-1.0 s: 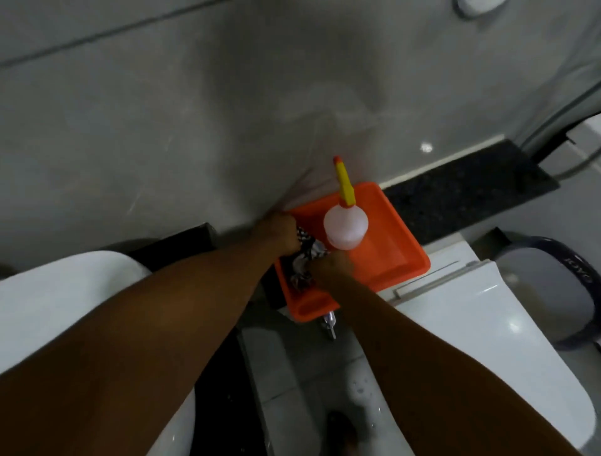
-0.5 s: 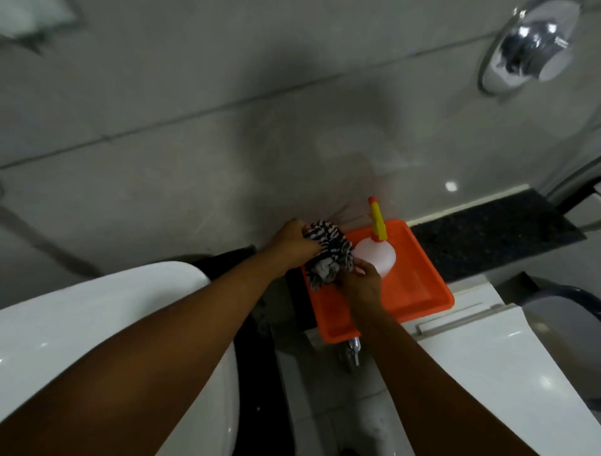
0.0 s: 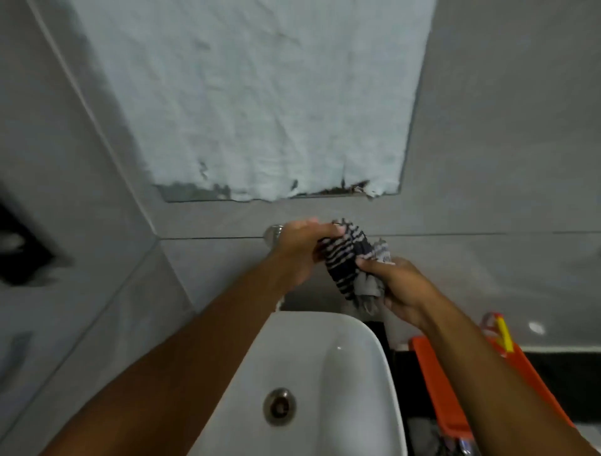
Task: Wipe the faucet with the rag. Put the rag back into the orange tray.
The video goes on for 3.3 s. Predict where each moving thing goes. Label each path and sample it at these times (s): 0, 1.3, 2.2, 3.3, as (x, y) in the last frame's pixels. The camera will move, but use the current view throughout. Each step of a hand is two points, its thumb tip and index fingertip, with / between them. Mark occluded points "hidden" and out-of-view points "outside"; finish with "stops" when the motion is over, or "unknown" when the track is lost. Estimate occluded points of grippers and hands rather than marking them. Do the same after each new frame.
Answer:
black and white striped rag: (355, 263) (280, 243) (290, 252) (388, 345)
left hand: (346, 234)/(335, 226) (290, 263)/(268, 249) (291, 236)/(280, 241) (371, 324)/(365, 310)
right hand: (356, 266)/(350, 264) (319, 242)/(326, 207) (318, 243)/(326, 208) (382, 357)/(386, 341)

